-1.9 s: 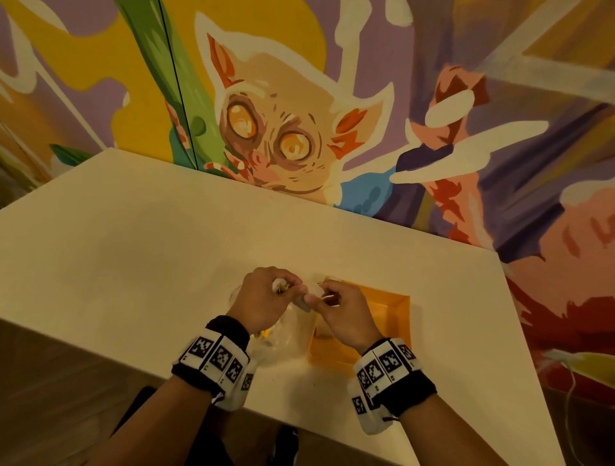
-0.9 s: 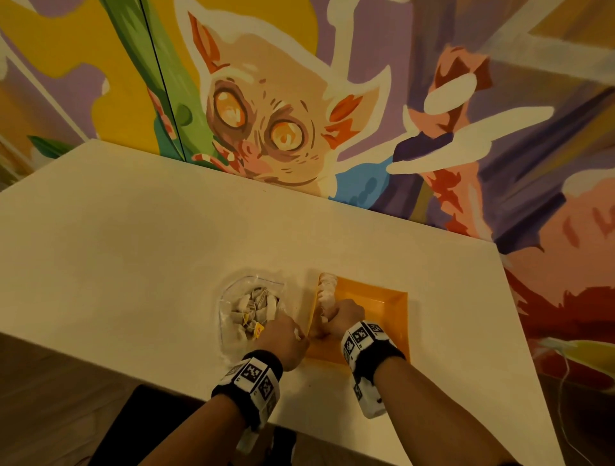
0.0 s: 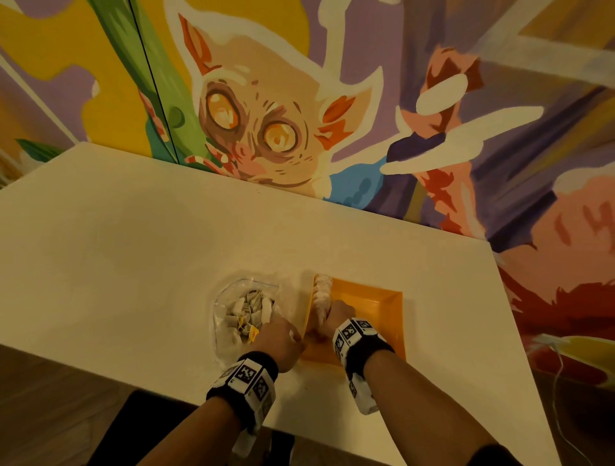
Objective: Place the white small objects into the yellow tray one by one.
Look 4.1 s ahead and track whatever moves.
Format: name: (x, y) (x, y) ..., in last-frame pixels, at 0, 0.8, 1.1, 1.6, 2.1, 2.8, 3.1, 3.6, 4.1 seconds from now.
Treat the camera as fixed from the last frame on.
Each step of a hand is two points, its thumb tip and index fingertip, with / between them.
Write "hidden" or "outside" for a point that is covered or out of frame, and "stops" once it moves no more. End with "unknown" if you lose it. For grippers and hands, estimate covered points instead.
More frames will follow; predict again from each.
white tea bag: hidden (269, 333) (261, 335) (280, 316) (303, 315) (315, 312) (324, 331) (317, 329) (316, 327)
left hand: (303, 343)/(299, 353) (271, 300)/(288, 311) (265, 308)/(278, 314) (260, 300)/(271, 306) (292, 310)/(288, 314) (300, 300)/(300, 304) (305, 329)/(298, 339) (309, 336)/(295, 340) (304, 340)/(300, 342)
right hand: (320, 322)/(328, 323) (268, 334)/(275, 322) (257, 337)/(264, 330) (283, 316)/(294, 315) (303, 318)/(308, 309) (310, 314)/(310, 318) (328, 329)/(330, 336) (321, 324)/(322, 331) (317, 332)/(324, 324)

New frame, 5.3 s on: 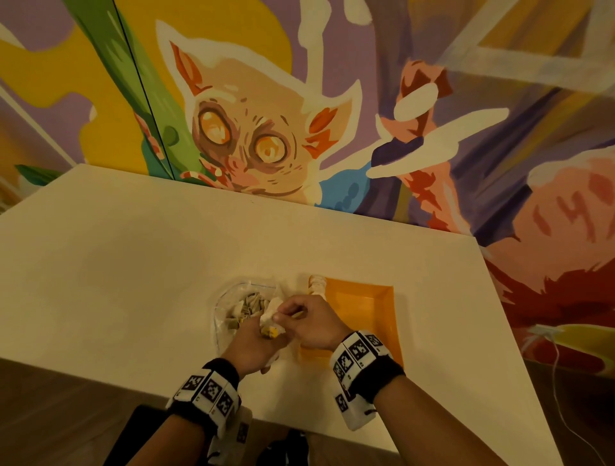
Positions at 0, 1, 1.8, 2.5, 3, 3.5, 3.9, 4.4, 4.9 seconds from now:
white tea bag: (276, 327) (294, 300) (298, 299) (316, 337) (313, 335) (312, 331) hidden hidden hidden
white tea bag with yellow tag: hidden hidden hidden hidden hidden hidden hidden (277, 336) (282, 313)
left hand: (292, 329)/(292, 327) (283, 301)/(283, 301) (289, 297)/(287, 299) (302, 337)/(299, 344) (302, 339)/(299, 343) (301, 338)/(300, 340) (293, 310)/(299, 328) (272, 302)/(292, 319) (282, 313)/(287, 315)
right hand: (272, 315)/(275, 315) (294, 301)/(298, 298) (288, 304)/(293, 301) (316, 333)/(322, 335) (306, 330)/(319, 328) (312, 321)/(317, 321) (318, 319)/(320, 322) (276, 323)/(280, 323) (290, 304)/(287, 301)

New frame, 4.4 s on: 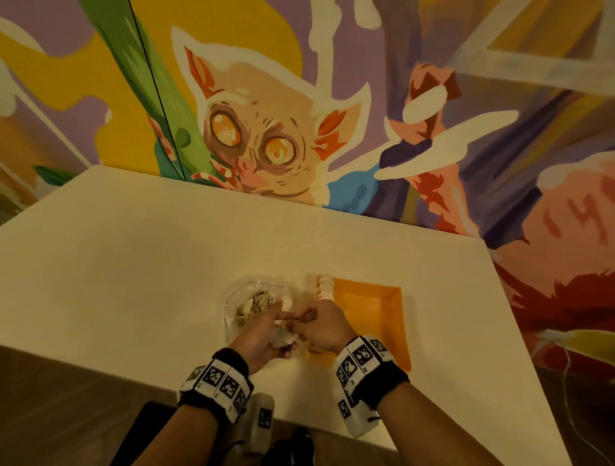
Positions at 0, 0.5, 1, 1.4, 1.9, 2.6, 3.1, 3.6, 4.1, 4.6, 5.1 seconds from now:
white tea bag with yellow tag: (286, 333) (291, 311) (298, 290) (297, 297) (307, 291) (318, 335) (317, 336) hidden hidden hidden hidden
white tea bag: hidden hidden (268, 317) (271, 299) (276, 300) (289, 320) (297, 334) (292, 330) (303, 308) (303, 311) (323, 333)
left hand: (282, 300)/(301, 318) (291, 311)/(296, 314) (271, 299)/(276, 298) (296, 294)/(297, 296) (301, 297)/(300, 298) (311, 339)/(304, 350) (312, 342)/(308, 331) (300, 344)/(301, 302) (288, 304)/(293, 308) (301, 294)/(304, 297) (299, 331)/(303, 332)
right hand: (285, 321)/(290, 320) (299, 302)/(296, 299) (308, 287)/(307, 285) (307, 290)/(306, 290) (303, 298)/(310, 301) (328, 341)/(329, 342) (323, 338)/(324, 337) (293, 327)/(296, 322) (308, 316)/(314, 313) (306, 307)/(308, 304) (326, 336)/(330, 340)

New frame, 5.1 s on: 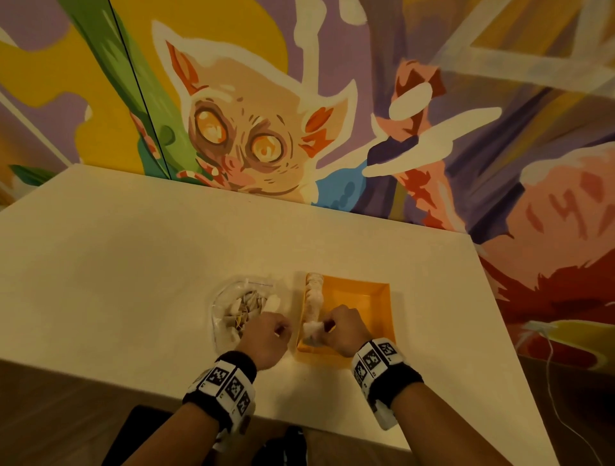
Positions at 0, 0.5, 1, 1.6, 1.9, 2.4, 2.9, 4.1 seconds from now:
white tea bag: (272, 304) (272, 304) (272, 304) (272, 304) (268, 322) (266, 310) (257, 313) (336, 283)
white tea bag with yellow tag: hidden hidden hidden hidden hidden (236, 297) (226, 311) hidden
left hand: (288, 330)/(292, 330) (301, 343)/(297, 355) (293, 339)/(296, 350) (258, 327)/(253, 318) (250, 320)/(243, 332) (230, 288)/(233, 301) (228, 295)/(230, 295) (300, 316)/(295, 315)
right hand: (315, 335)/(319, 338) (303, 347)/(310, 349) (304, 337)/(314, 335) (283, 335)/(283, 323) (261, 330)/(264, 310) (266, 311)/(262, 302) (259, 309)/(250, 307) (345, 291)/(343, 297)

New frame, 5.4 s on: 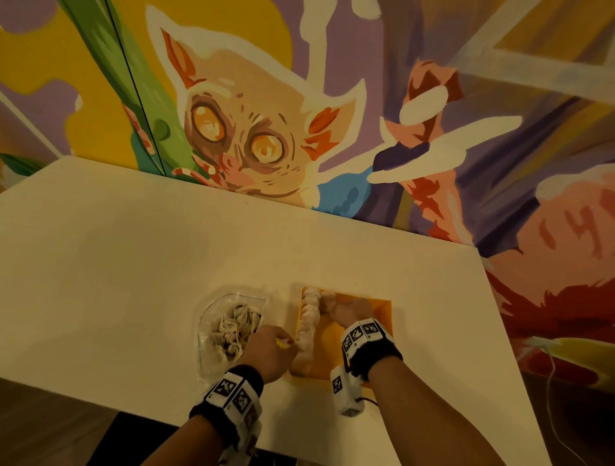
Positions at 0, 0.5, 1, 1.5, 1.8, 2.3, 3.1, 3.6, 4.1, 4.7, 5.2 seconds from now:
white tea bag with yellow tag: hidden (264, 349) (264, 359) (274, 338) (275, 344) (279, 332) (287, 317) (324, 299) (330, 308) stops
left hand: (297, 341)/(293, 339) (293, 364)/(288, 326) (288, 359)/(286, 350) (270, 327)/(274, 343) (266, 320)/(271, 330) (279, 314)/(281, 318) (283, 300)/(282, 303) (286, 317)/(282, 322) (290, 346)/(288, 345) stops
right hand: (334, 300)/(334, 310) (266, 344)/(264, 335) (277, 349)/(280, 349) (289, 328)/(287, 326) (284, 331)/(285, 328) (291, 317)/(289, 312) (282, 316)/(286, 307) (321, 301)/(317, 307) (332, 306)/(340, 320) (327, 307)/(337, 315) unknown

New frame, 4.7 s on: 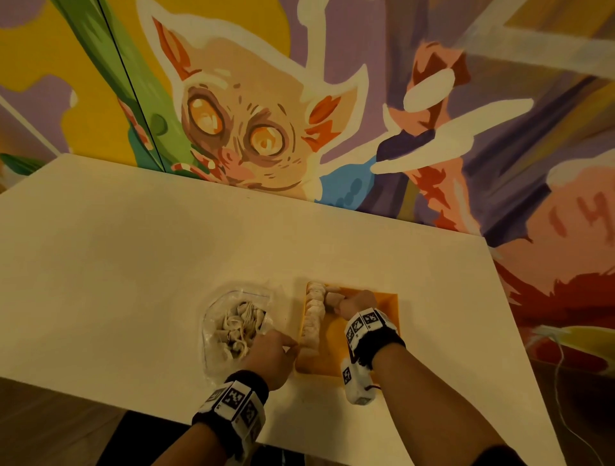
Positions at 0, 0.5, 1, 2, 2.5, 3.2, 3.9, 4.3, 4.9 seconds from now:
white tea bag: hidden hidden hidden (258, 333) (271, 340) (283, 342) (296, 343) (325, 311) (334, 306)
left hand: (295, 343)/(295, 341) (296, 342)/(297, 341) (291, 331)/(289, 331) (247, 317)/(265, 316) (257, 336)/(264, 319) (269, 334)/(280, 334) (288, 332)/(297, 333) (289, 324)/(294, 314) (299, 343)/(307, 332)

